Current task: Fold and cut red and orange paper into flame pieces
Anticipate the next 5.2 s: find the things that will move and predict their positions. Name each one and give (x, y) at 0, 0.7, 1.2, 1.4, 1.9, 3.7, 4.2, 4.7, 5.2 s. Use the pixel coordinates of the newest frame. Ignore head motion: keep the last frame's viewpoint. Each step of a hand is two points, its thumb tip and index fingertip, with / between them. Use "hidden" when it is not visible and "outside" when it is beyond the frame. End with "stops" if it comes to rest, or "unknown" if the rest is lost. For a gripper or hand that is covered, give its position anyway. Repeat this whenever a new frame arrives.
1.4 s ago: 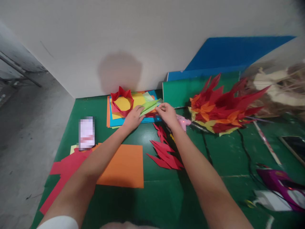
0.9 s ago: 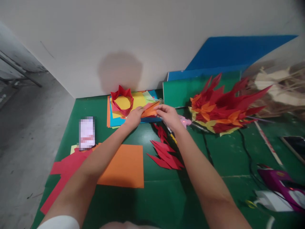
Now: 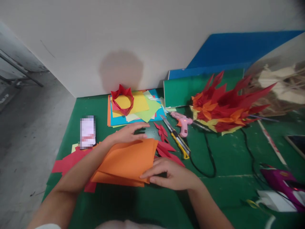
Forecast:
orange paper sheet: (130, 160) (125, 171) (125, 170) (125, 160) (129, 143) (134, 154) (137, 161) (142, 167) (142, 168)
thin stack of orange paper sheets: (117, 179) (117, 179) (120, 167) (122, 164) (127, 147) (134, 156) (138, 162) (138, 166) (138, 165)
bunch of red paper flame pieces: (167, 149) (167, 149) (167, 149) (167, 147) (171, 142) stops
left hand: (146, 136)/(151, 127) (127, 164)/(129, 144) (127, 159)/(131, 149) (126, 154)/(127, 137) (127, 137)/(125, 129) unknown
right hand: (149, 179)/(140, 177) (149, 164)/(143, 153) (147, 155)/(141, 141) (154, 157)/(148, 143) (157, 155)/(152, 143) (147, 155)/(148, 143) (151, 155)/(148, 155) (154, 164)/(148, 165) (152, 165)/(147, 166)

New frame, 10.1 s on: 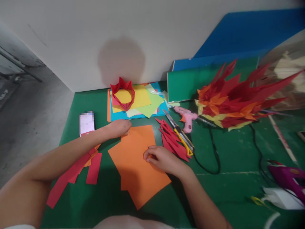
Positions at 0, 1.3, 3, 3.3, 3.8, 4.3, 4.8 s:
orange paper sheet: (139, 165) (140, 159) (143, 142) (143, 141) (147, 142) stops
left hand: (124, 128)/(125, 131) (128, 138)/(129, 131) (143, 141)/(140, 135) (143, 138)/(139, 138) (140, 137)/(136, 133) (138, 136)/(134, 133) (137, 136)/(137, 132)
right hand: (149, 158)/(145, 160) (149, 150)/(144, 153) (156, 145)/(150, 128) (150, 145)/(150, 127) (149, 142)/(153, 130) (148, 141)/(154, 130) (149, 142)/(155, 130)

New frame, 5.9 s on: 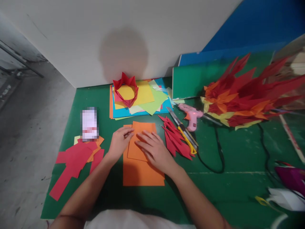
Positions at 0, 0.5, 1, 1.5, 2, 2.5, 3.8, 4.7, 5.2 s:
orange paper sheet: (142, 141) (141, 141) (141, 141) (141, 141) (142, 141) (142, 141) (144, 141) (133, 141) (130, 137)
left hand: (132, 133)/(135, 131) (132, 135)/(135, 131) (132, 138)/(136, 130) (131, 138)/(137, 131) (130, 138)/(137, 131) (130, 138)/(136, 130) (130, 139)/(136, 130) (120, 141)/(123, 134) (117, 137)/(119, 138)
right hand: (144, 147)/(136, 142) (143, 147)/(135, 144) (142, 148)/(135, 143) (142, 148)/(134, 144) (142, 148)/(135, 144) (153, 149)/(150, 148) (155, 128)/(153, 129) (182, 131)/(181, 125) (183, 136)/(182, 126)

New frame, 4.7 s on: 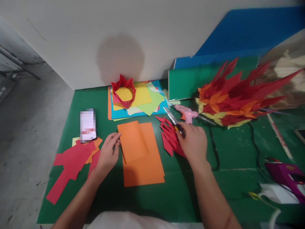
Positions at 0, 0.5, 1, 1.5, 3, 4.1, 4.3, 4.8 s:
yellow utility knife: (178, 128) (176, 130) (169, 163) (161, 165) (159, 158) (155, 157) (155, 158) (162, 160)
left hand: (118, 142)/(122, 135) (115, 138)/(118, 139) (120, 145)/(117, 147) (120, 147)/(116, 149) (119, 145)/(118, 149) (121, 151)/(118, 150) (131, 143)/(131, 142) (130, 140)/(132, 130)
right hand: (179, 131)/(178, 125) (179, 135)/(178, 126) (169, 150)/(165, 143) (159, 161)/(156, 152) (160, 159)/(153, 154) (150, 155)/(147, 151) (150, 156)/(147, 151) (143, 144)/(138, 137)

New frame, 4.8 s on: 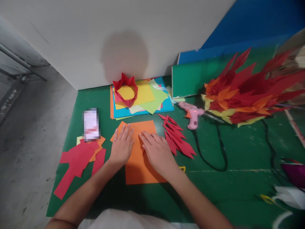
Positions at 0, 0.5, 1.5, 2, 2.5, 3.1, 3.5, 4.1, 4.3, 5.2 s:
orange paper sheet: (130, 139) (129, 140) (129, 140) (129, 140) (128, 140) (129, 140) (128, 140) (130, 147) stops
thin stack of orange paper sheets: (144, 154) (144, 154) (144, 154) (144, 154) (144, 154) (144, 154) (144, 153) (146, 163) stops
yellow utility knife: (164, 158) (164, 158) (158, 157) (161, 154) (165, 153) (166, 149) (161, 142) (161, 148) (159, 145) (143, 134)
right hand: (146, 143)/(140, 135) (137, 137)/(134, 129) (153, 155)/(149, 147) (158, 156)/(154, 148) (162, 156)/(157, 150) (162, 151)/(156, 145) (157, 143)/(152, 139) (157, 150)/(152, 145) (155, 147)/(150, 143) (141, 137)/(136, 132)

